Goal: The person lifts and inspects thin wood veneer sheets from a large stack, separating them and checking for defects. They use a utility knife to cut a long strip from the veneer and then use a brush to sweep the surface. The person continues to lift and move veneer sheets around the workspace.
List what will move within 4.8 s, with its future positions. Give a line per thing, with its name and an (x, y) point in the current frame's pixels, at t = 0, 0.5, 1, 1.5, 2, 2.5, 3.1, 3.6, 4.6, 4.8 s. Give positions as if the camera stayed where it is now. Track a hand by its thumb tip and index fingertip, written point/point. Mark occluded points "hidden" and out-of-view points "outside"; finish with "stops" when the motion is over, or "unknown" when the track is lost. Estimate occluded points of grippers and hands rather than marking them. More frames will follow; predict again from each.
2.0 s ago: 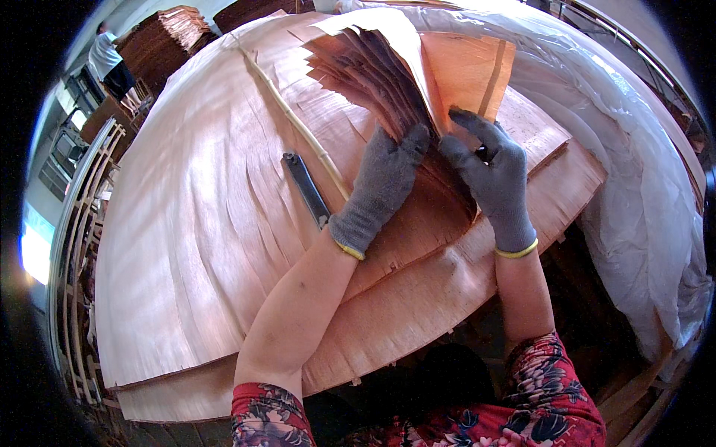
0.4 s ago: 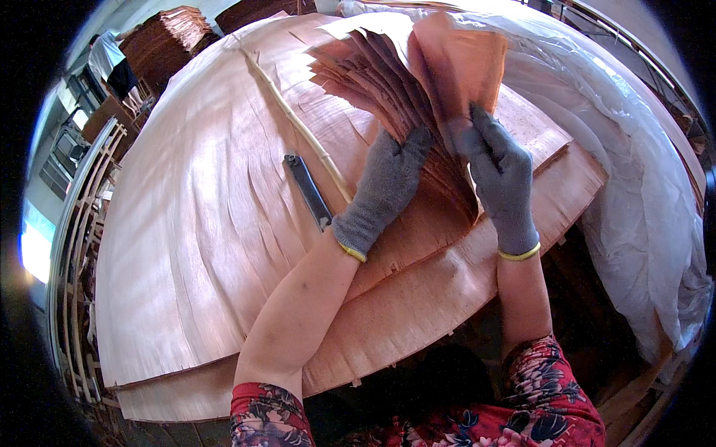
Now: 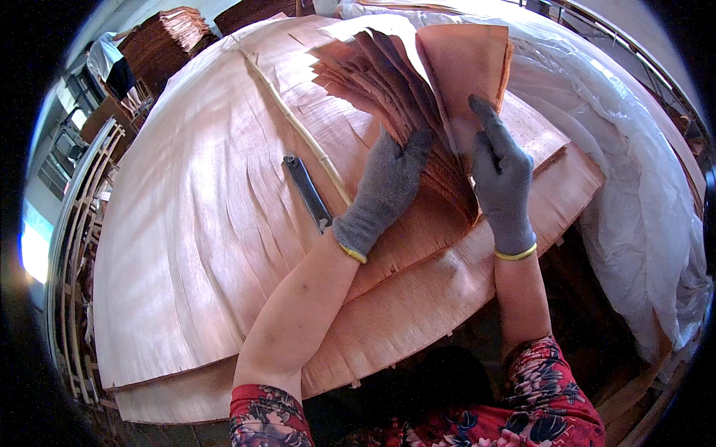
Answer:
left hand: (424, 135)/(421, 119) (420, 139)/(415, 123) (422, 135)/(419, 117) (424, 137)/(418, 118) (422, 141)/(418, 130) (423, 141)/(423, 132) (426, 143)/(425, 133) (428, 143)/(426, 140) (423, 133)/(419, 123) (423, 134)/(421, 124)
right hand: (484, 138)/(477, 104) (473, 140)/(477, 110) (450, 138)/(474, 109) (472, 137)/(472, 109) (448, 141)/(453, 126) (447, 137)/(464, 123) (479, 132)/(478, 107) (473, 127)/(481, 119) (443, 144)/(450, 132) (443, 142)/(451, 132)

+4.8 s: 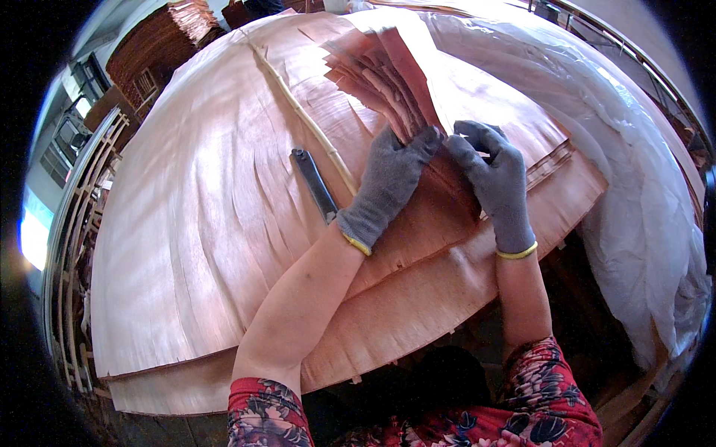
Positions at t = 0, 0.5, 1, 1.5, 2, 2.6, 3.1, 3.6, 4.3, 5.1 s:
right hand: (455, 141)/(462, 132) (497, 130)/(511, 110) (452, 143)/(458, 134) (466, 137)/(461, 131) (506, 133)/(507, 124) (451, 143)/(459, 136) (479, 135)/(473, 118) (464, 137)/(472, 123) (451, 145)/(463, 129) (460, 140)/(461, 134)

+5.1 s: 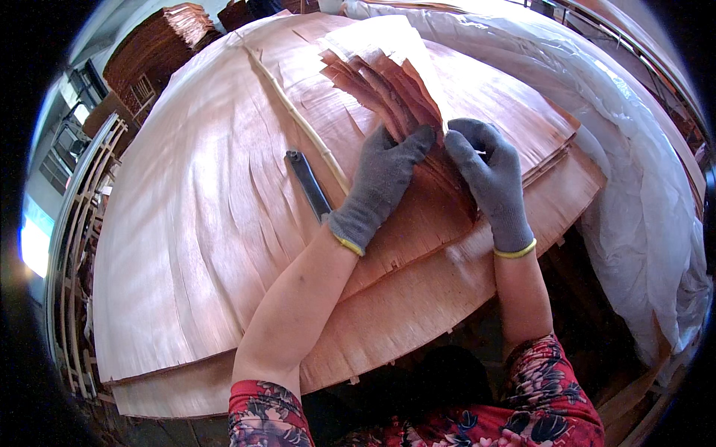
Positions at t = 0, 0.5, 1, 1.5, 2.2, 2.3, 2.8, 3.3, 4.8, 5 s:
left hand: (427, 130)/(423, 120) (430, 130)/(429, 122) (427, 130)/(427, 126) (432, 134)/(430, 127) (426, 129)/(427, 121) (425, 130)/(427, 123) (425, 131)/(423, 122) (418, 128)/(420, 123) (430, 135)/(430, 137) (428, 131)/(428, 131)
right hand: (453, 137)/(454, 131) (452, 136)/(456, 132) (477, 135)/(480, 91) (465, 129)/(470, 124) (443, 144)/(455, 129) (444, 143)/(455, 129) (479, 129)/(478, 134) (522, 129)/(540, 111) (459, 135)/(466, 141) (455, 133)/(462, 140)

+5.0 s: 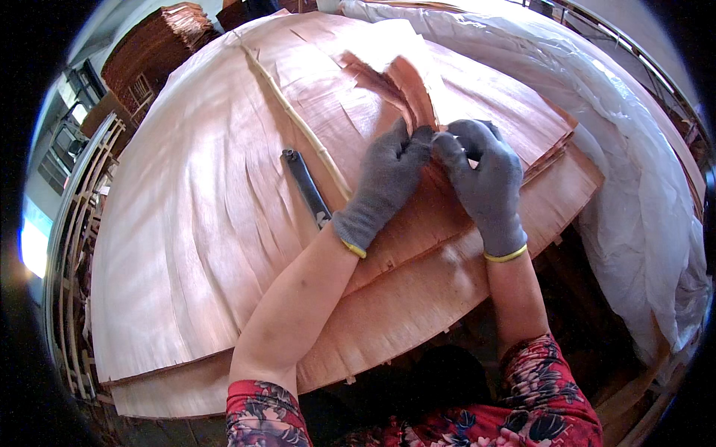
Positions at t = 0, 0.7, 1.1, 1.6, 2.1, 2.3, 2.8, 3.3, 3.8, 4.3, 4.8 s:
bunch of thin wood veneer sheets: (401, 89) (390, 94) (396, 81) (398, 87) (395, 98) (395, 102) (395, 88) (400, 88) (395, 93) (387, 98) (395, 88)
left hand: (425, 130)/(425, 130) (416, 124)/(420, 121) (424, 126)/(426, 129) (422, 128)/(421, 141) (415, 126)/(411, 151) (414, 125)/(408, 154) (421, 127)/(423, 136) (422, 128)/(425, 134) (430, 134)/(427, 134) (414, 135)/(416, 135) (424, 127)/(422, 135)
right hand: (452, 131)/(460, 139) (475, 128)/(486, 114) (437, 146)/(451, 135) (446, 137)/(457, 138) (493, 124)/(489, 129) (527, 121)/(549, 112) (437, 145)/(454, 132) (444, 141)/(454, 134) (460, 133)/(457, 135) (517, 130)/(527, 117) (440, 143)/(456, 136)

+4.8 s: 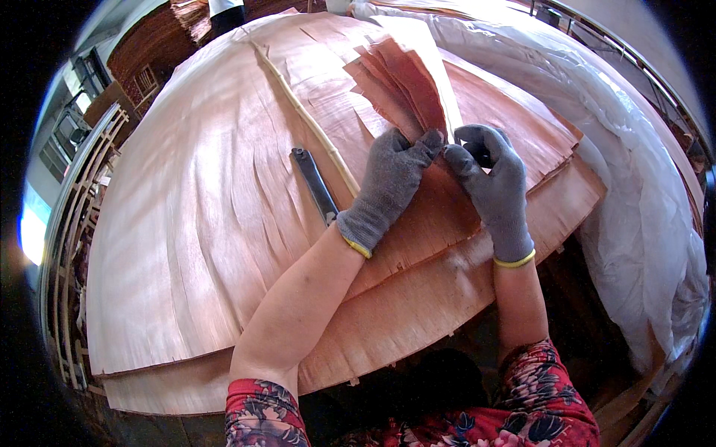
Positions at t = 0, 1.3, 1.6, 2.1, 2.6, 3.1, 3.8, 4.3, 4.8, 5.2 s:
right hand: (450, 148)/(465, 143) (489, 134)/(487, 136) (523, 136)/(532, 119) (454, 146)/(467, 136) (482, 137)/(485, 133) (448, 150)/(466, 135) (467, 144)/(464, 142) (479, 138)/(491, 126) (450, 149)/(462, 142) (468, 139)/(470, 139)

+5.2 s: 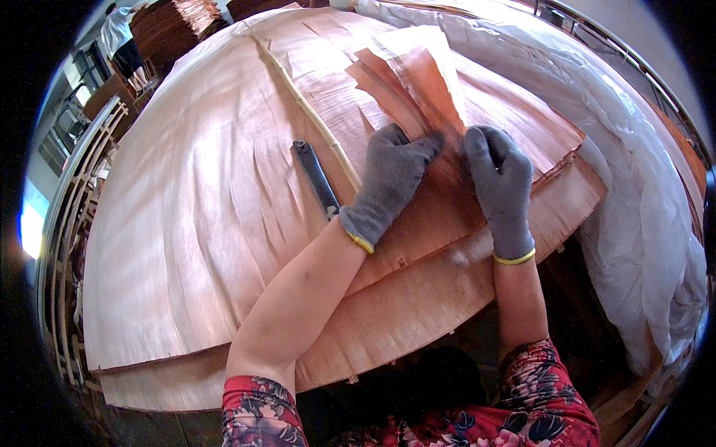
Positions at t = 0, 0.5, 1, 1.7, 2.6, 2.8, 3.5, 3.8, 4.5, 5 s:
bunch of thin wood veneer sheets: (409, 94) (407, 93) (412, 94) (413, 92) (414, 100) (417, 96) (435, 95) (439, 104) (467, 115) (408, 151)
left hand: (438, 136)/(430, 139) (434, 133)/(431, 133) (437, 137)/(433, 132) (438, 135)/(438, 132) (437, 134)/(432, 141) (442, 131)/(438, 135) (430, 118)/(444, 128) (417, 114)/(429, 114) (336, 97)/(382, 90) (277, 328)/(228, 255)
right hand: (473, 135)/(475, 136) (459, 143)/(476, 128) (468, 138)/(471, 137) (448, 152)/(466, 135) (515, 132)/(526, 124) (456, 147)/(471, 130) (503, 133)/(499, 134) (537, 134)/(531, 128) (534, 145)/(539, 126) (563, 142)/(583, 129)

